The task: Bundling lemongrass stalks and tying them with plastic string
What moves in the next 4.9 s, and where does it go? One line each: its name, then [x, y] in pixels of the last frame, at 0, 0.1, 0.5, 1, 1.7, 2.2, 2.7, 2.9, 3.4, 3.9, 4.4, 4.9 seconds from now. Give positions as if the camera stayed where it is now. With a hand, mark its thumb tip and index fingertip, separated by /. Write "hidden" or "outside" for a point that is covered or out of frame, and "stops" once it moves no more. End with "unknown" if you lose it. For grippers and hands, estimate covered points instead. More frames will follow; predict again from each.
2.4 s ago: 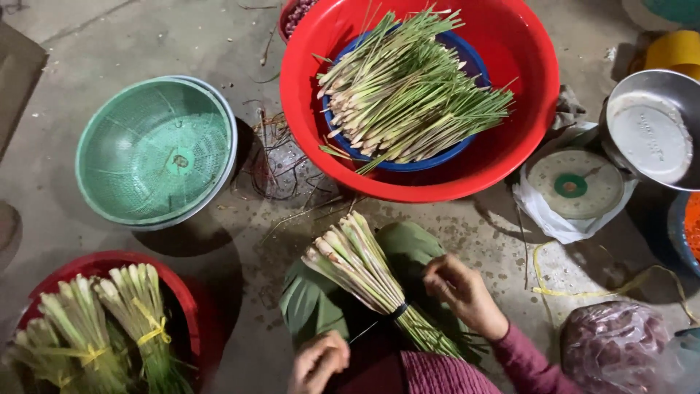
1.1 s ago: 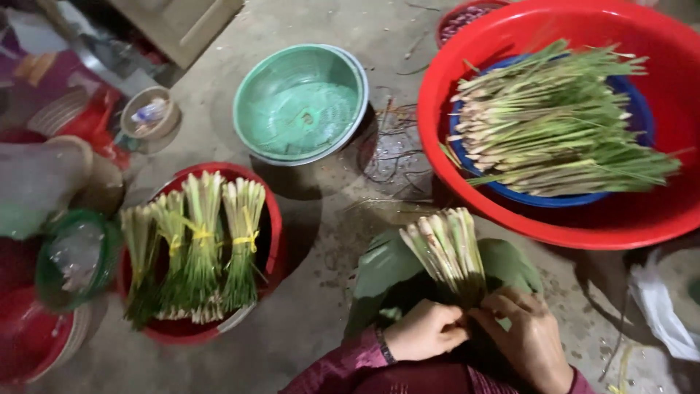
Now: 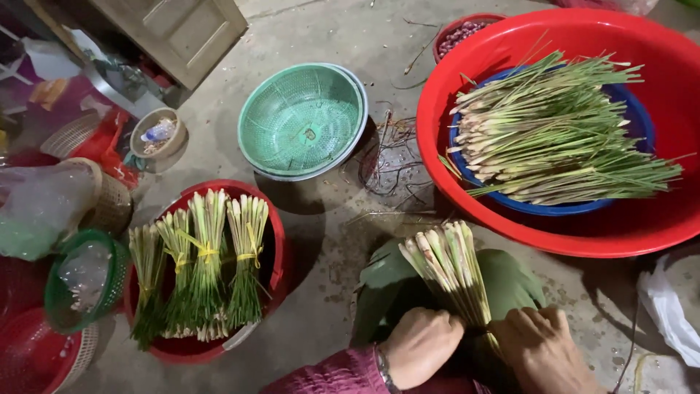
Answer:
bundle of lemongrass stalks: [466, 300] [465, 299] [464, 312] [453, 312] [472, 317] [464, 300] [462, 308] stops
black plastic string: [477, 327] [476, 327] [475, 328] [464, 333] [486, 339] [481, 338] [476, 336] [475, 333] [471, 337] [470, 335] [470, 334] [470, 330]
left hand: [444, 335]/[446, 333] [446, 340]/[445, 339] [464, 355]/[457, 360] [446, 349]/[450, 352] [476, 364]/[487, 356] [466, 352]/[470, 324] [480, 348]/[471, 346] [473, 343]/[469, 338] [464, 348]/[465, 338] [461, 342]/[463, 344] [461, 344]/[462, 345] [411, 284]/[411, 259]
right hand: [500, 341]/[498, 327] [507, 336]/[502, 325] [501, 324]/[494, 333] [484, 316]/[489, 328] [491, 325]/[498, 338] [482, 351]/[481, 342] [486, 356]/[484, 345] [479, 354]/[481, 343] [477, 350]/[480, 338] [479, 349]/[482, 341] [473, 350]/[477, 343] [478, 350]/[487, 346]

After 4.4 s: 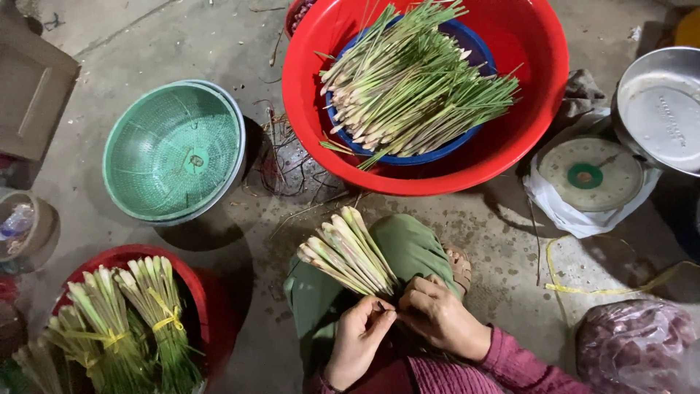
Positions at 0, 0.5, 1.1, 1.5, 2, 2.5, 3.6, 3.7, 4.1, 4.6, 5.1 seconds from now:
bundle of lemongrass stalks: [380, 282] [380, 285] [383, 285] [378, 278] [375, 219] [340, 229] [359, 255] [361, 247] [358, 229] [360, 223] [361, 228]
black plastic string: [396, 303] [396, 298] [399, 299] [389, 273] [378, 240] hidden hidden hidden hidden hidden hidden
left hand: [391, 316]/[393, 316] [325, 281]/[315, 259] [313, 259]/[315, 249] [307, 251]/[318, 234] [341, 287]/[310, 211] [366, 273]/[330, 246] [359, 285]/[353, 278] [358, 274]/[349, 269] [355, 255]/[346, 241] [354, 252]/[353, 235] [353, 256]/[350, 244]
right hand: [402, 317]/[403, 309] [407, 314]/[415, 306] [405, 303]/[414, 296] [371, 300]/[384, 223] [386, 200]/[377, 157] [331, 265]/[355, 184] [378, 226]/[359, 225] [362, 247]/[367, 214] [347, 251]/[379, 195] [349, 250]/[384, 192] [350, 252]/[379, 197]

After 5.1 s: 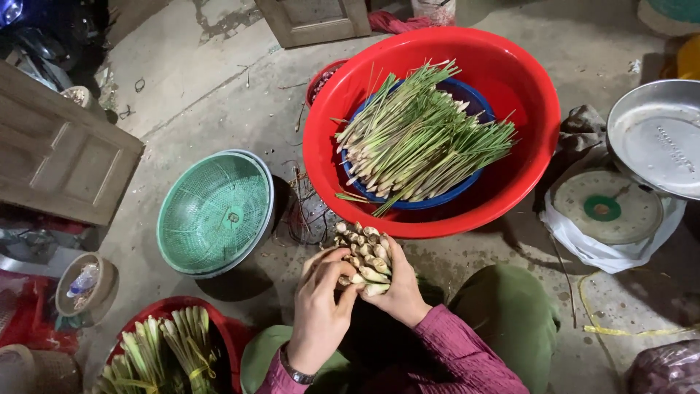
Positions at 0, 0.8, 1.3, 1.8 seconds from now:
bundle of lemongrass stalks: [366, 264] [389, 265] [374, 262] [300, 265]
black plastic string: hidden [389, 286] [372, 280] [312, 292]
left hand: [356, 288]/[352, 276] [379, 253]/[328, 193] [383, 312]/[369, 283] [314, 290]/[301, 252]
right hand: [360, 289]/[384, 236] [406, 243]/[394, 229] [379, 233]/[388, 214] [326, 264]/[321, 224]

